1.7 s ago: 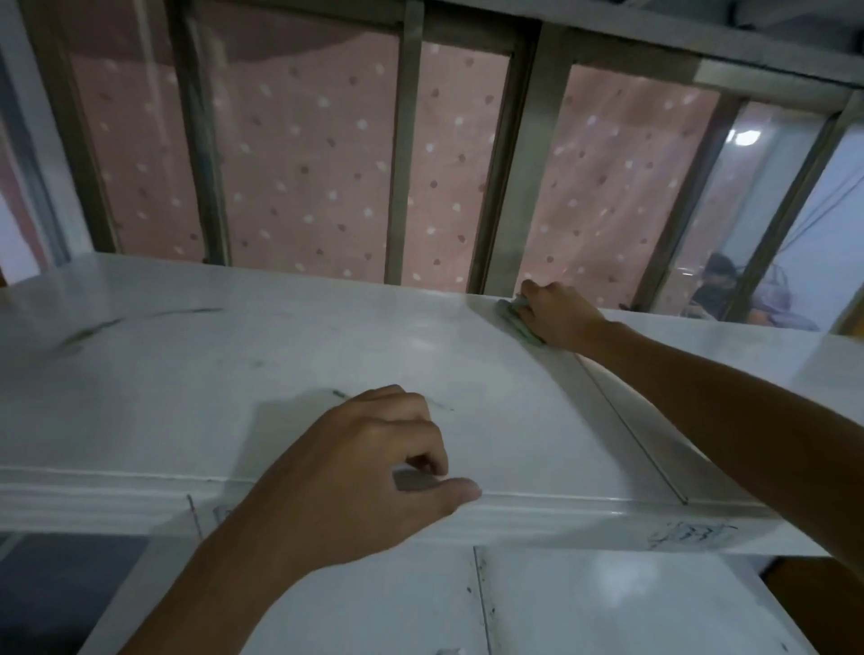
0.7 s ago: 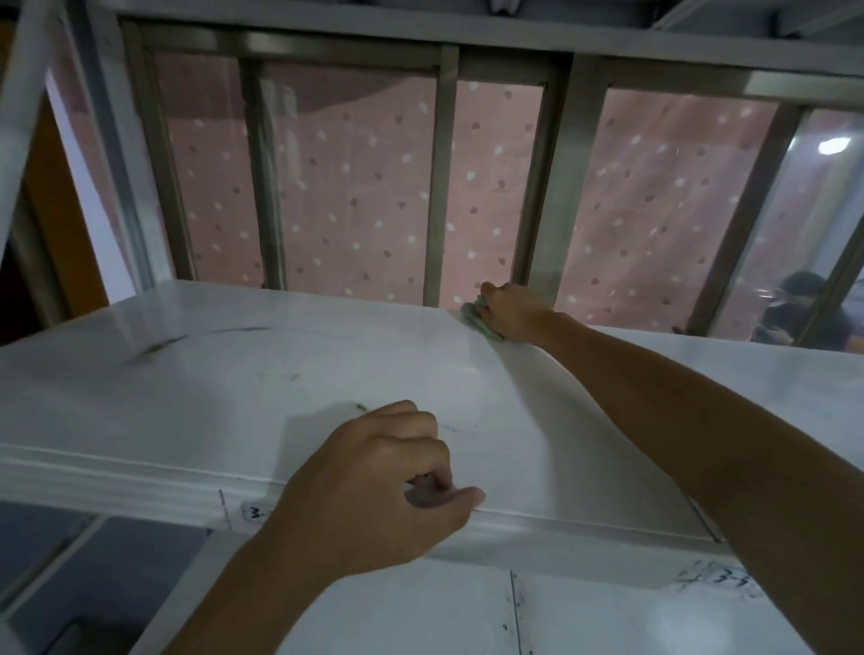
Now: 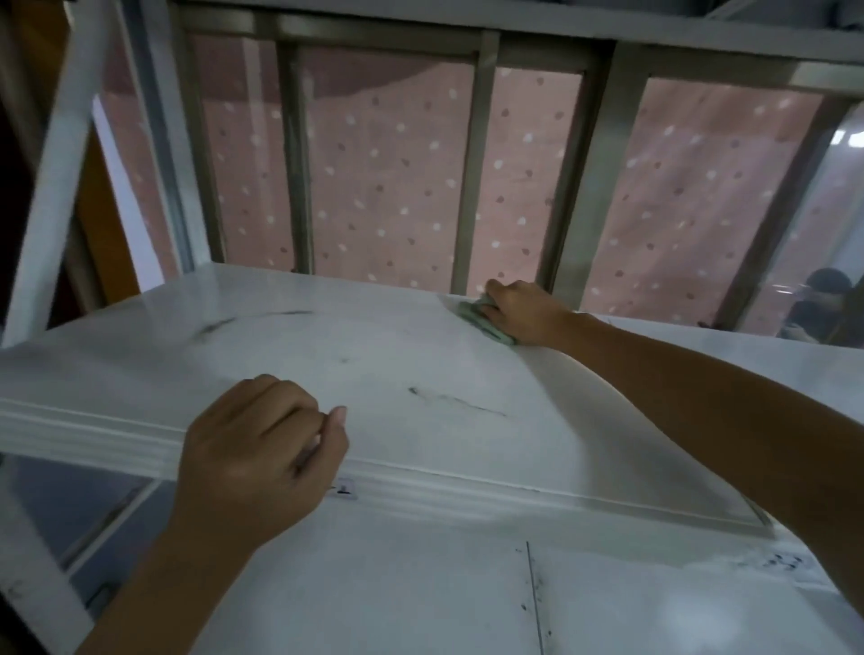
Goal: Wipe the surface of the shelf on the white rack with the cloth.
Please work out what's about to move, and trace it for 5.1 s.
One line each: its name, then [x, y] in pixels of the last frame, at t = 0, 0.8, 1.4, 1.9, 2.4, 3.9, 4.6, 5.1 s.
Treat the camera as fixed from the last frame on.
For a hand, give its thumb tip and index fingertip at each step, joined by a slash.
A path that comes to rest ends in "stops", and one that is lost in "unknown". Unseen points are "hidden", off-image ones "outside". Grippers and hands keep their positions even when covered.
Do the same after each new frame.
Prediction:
green cleaning cloth: [485, 321] [380, 348] [309, 310] [355, 301] [245, 317] [180, 351] [215, 347] [253, 348]
left hand: [330, 400]/[303, 443] [255, 376]/[206, 438] unknown
right hand: [480, 303]/[497, 298] [382, 334]/[396, 327] [308, 298]/[320, 288] [347, 284]/[364, 279] [243, 307]/[256, 300] [180, 325]/[165, 322] [318, 310]/[321, 320] [473, 358]/[481, 368]

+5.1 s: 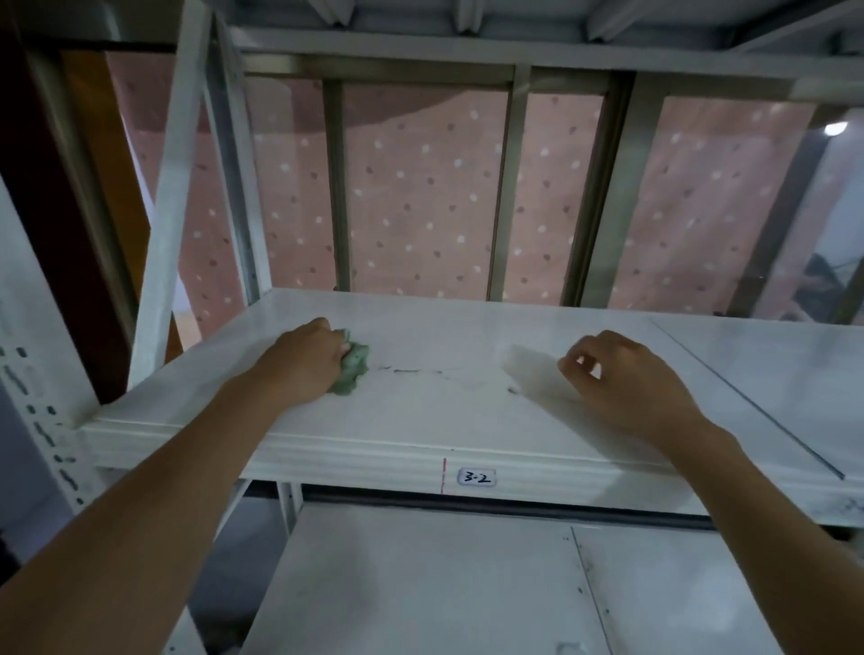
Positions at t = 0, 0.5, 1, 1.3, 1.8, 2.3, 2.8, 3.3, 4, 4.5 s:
green cleaning cloth: [350, 365] [434, 369] [532, 387] [582, 408] outside [670, 507] [714, 420] [686, 422] [655, 420] [259, 364]
left hand: [342, 344]/[334, 357] [432, 349]/[422, 366] [536, 365]/[534, 375] [603, 419]/[575, 410] [651, 597]/[705, 591] [691, 432]/[695, 432] [692, 425]/[693, 400] [658, 433]/[672, 430] [469, 423]/[481, 420] [111, 433]/[157, 412]
right hand: [569, 359]/[571, 368] [705, 390]/[701, 404] [811, 365]/[756, 385] [838, 370]/[777, 394] [771, 356]/[726, 391] [693, 464]/[671, 422] [742, 431]/[721, 407] [687, 415]/[679, 395] [678, 414]/[679, 419] [218, 397]/[223, 389]

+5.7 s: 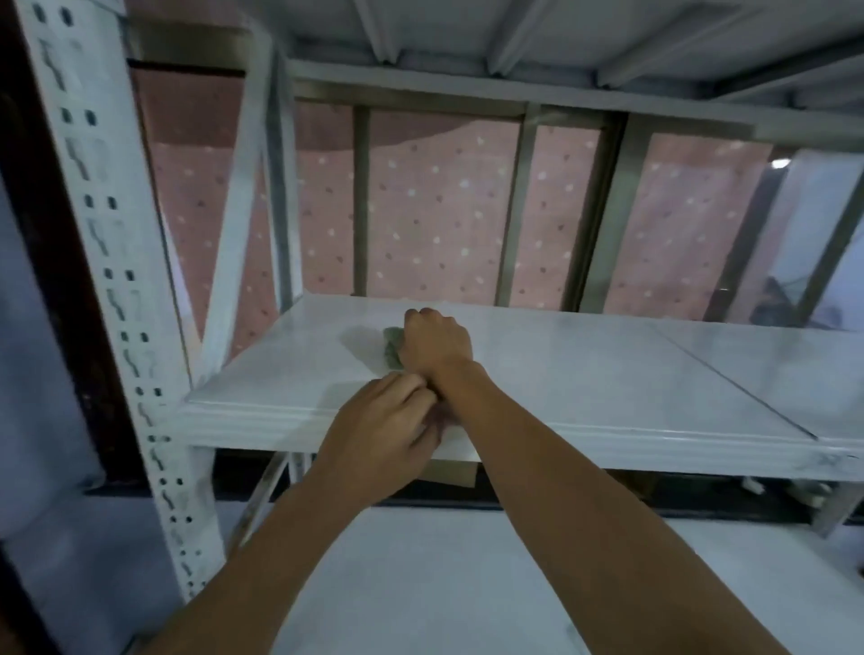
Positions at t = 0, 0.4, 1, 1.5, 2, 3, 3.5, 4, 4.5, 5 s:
green cleaning cloth: [394, 348] [638, 362] [671, 371] [465, 362] [258, 355] [312, 327] [631, 342] [676, 350] [578, 344] [392, 334]
left hand: [431, 413]/[426, 418] [613, 403]/[589, 419] [645, 398]/[645, 396] [441, 399]/[440, 389] [236, 409]/[257, 398] [365, 369]/[367, 337] [593, 389]/[596, 387] [628, 389]/[618, 406] [551, 399]/[552, 403] [374, 387]/[382, 389]
right hand: [409, 333]/[414, 328] [647, 351]/[653, 344] [687, 354]/[690, 353] [482, 352]/[480, 338] [265, 349]/[274, 330] [325, 321]/[332, 302] [642, 305]/[651, 314] [687, 338]/[692, 333] [586, 326]/[592, 323] [408, 318]/[411, 307]

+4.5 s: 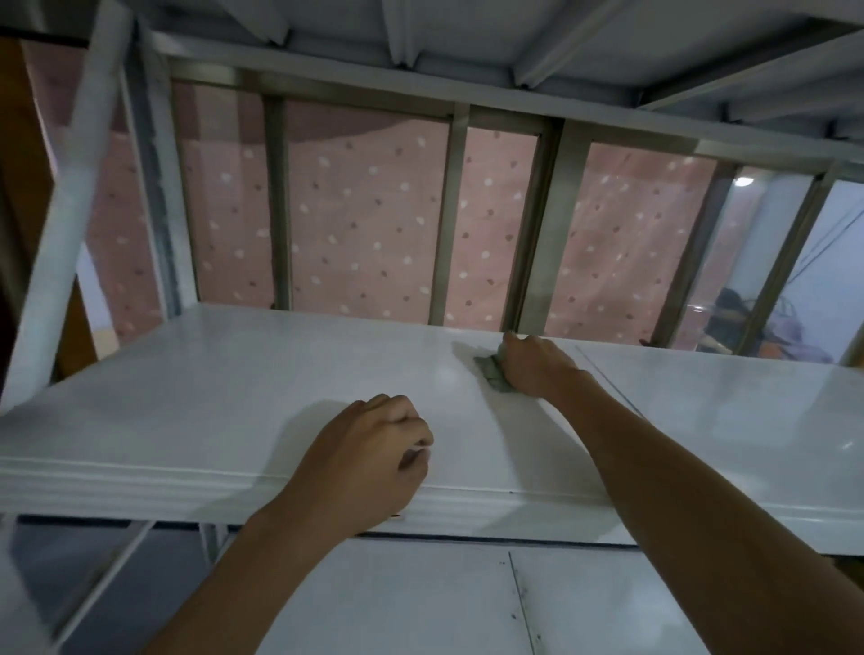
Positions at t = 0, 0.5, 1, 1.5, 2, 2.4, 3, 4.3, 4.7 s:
green cleaning cloth: [494, 371] [278, 356] [125, 348] [145, 342] [457, 329] [577, 354] [539, 348] [164, 334] [78, 444]
left hand: [420, 450]/[427, 453] [203, 432]/[221, 432] [72, 447]/[101, 455] [154, 420]/[191, 411] [421, 442]/[461, 411] [512, 441]/[517, 425] [476, 434]/[452, 452] [135, 375]/[102, 420] outside
right hand: [501, 352]/[512, 348] [296, 338]/[305, 325] [132, 339]/[161, 318] [148, 291]/[171, 304] [470, 292]/[479, 306] [585, 323]/[597, 333] [550, 339]/[553, 327] [161, 327]/[174, 314] [54, 407]/[54, 399]

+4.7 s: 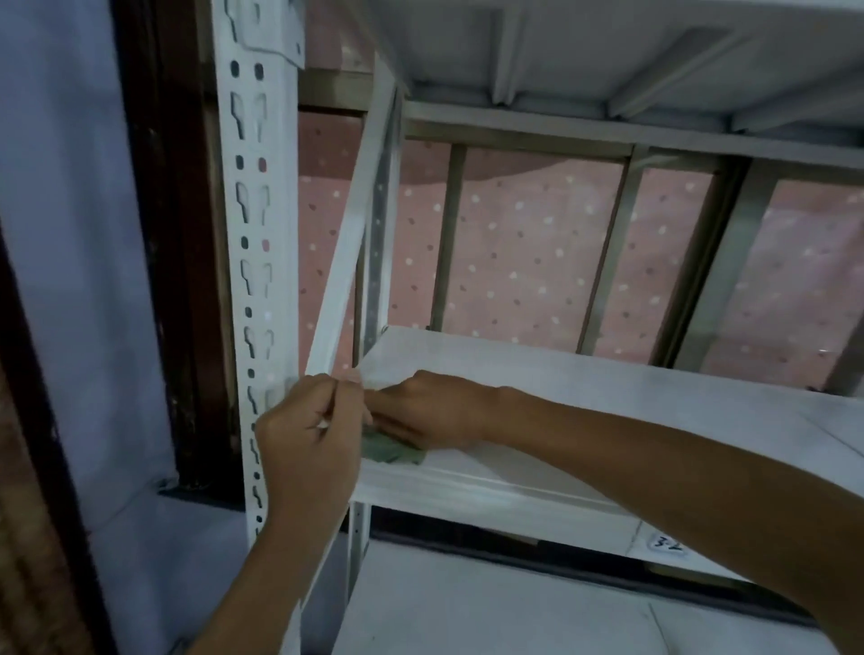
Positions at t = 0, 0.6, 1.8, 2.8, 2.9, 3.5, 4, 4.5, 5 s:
green cleaning cloth: [389, 446] [490, 355] [557, 433] [731, 524] [746, 501] [782, 405] [800, 404] outside outside
left hand: [345, 375]/[359, 423] [450, 422]/[446, 432] [524, 408]/[531, 417] [679, 444]/[698, 452] [715, 449]/[723, 458] outside outside outside outside
right hand: [375, 413]/[367, 405] [491, 322]/[490, 318] [570, 413]/[550, 402] [738, 488]/[723, 482] [752, 472]/[734, 460] [800, 403]/[782, 388] [824, 405]/[807, 388] outside outside

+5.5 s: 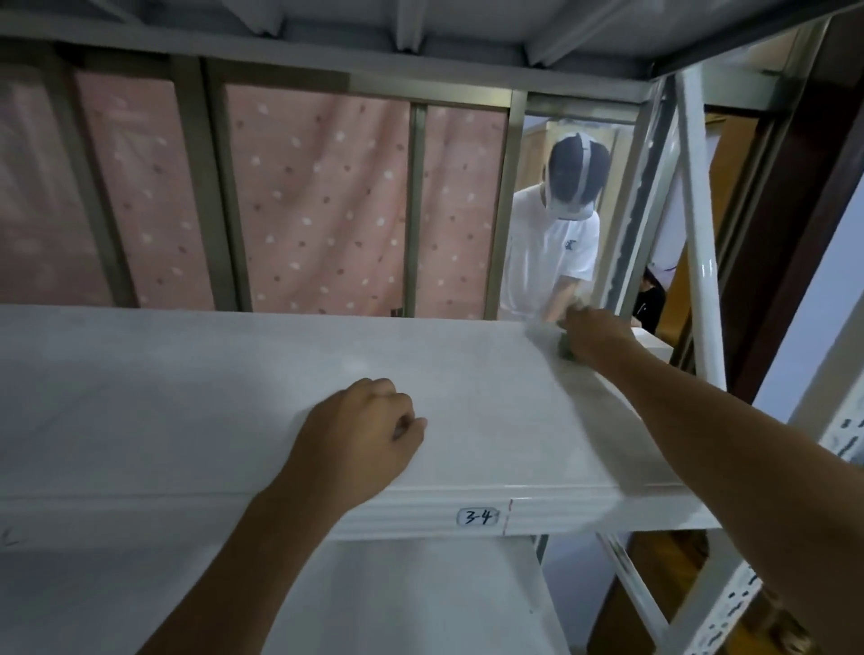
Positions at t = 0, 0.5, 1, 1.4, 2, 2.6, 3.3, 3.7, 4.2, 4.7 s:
green cleaning cloth: [568, 340] [138, 348] [205, 354] [415, 353] [590, 365] [193, 389] [145, 401] [425, 382] [626, 400] [462, 407]
left hand: [424, 408]/[409, 423] [165, 415]/[145, 457] [189, 411]/[164, 444] [393, 418]/[379, 428] [468, 422]/[454, 434] [155, 446]/[150, 465] [60, 461]/[73, 443] [247, 446]/[265, 448] [384, 456]/[404, 456] [209, 516]/[193, 492]
right hand: [575, 335]/[580, 319] [160, 310]/[177, 314] [226, 332]/[231, 324] [435, 336]/[441, 332] [610, 352]/[613, 344] [180, 345]/[204, 347] [170, 373]/[180, 360] [437, 361]/[444, 358] [659, 389]/[653, 379] [461, 354]/[481, 352]

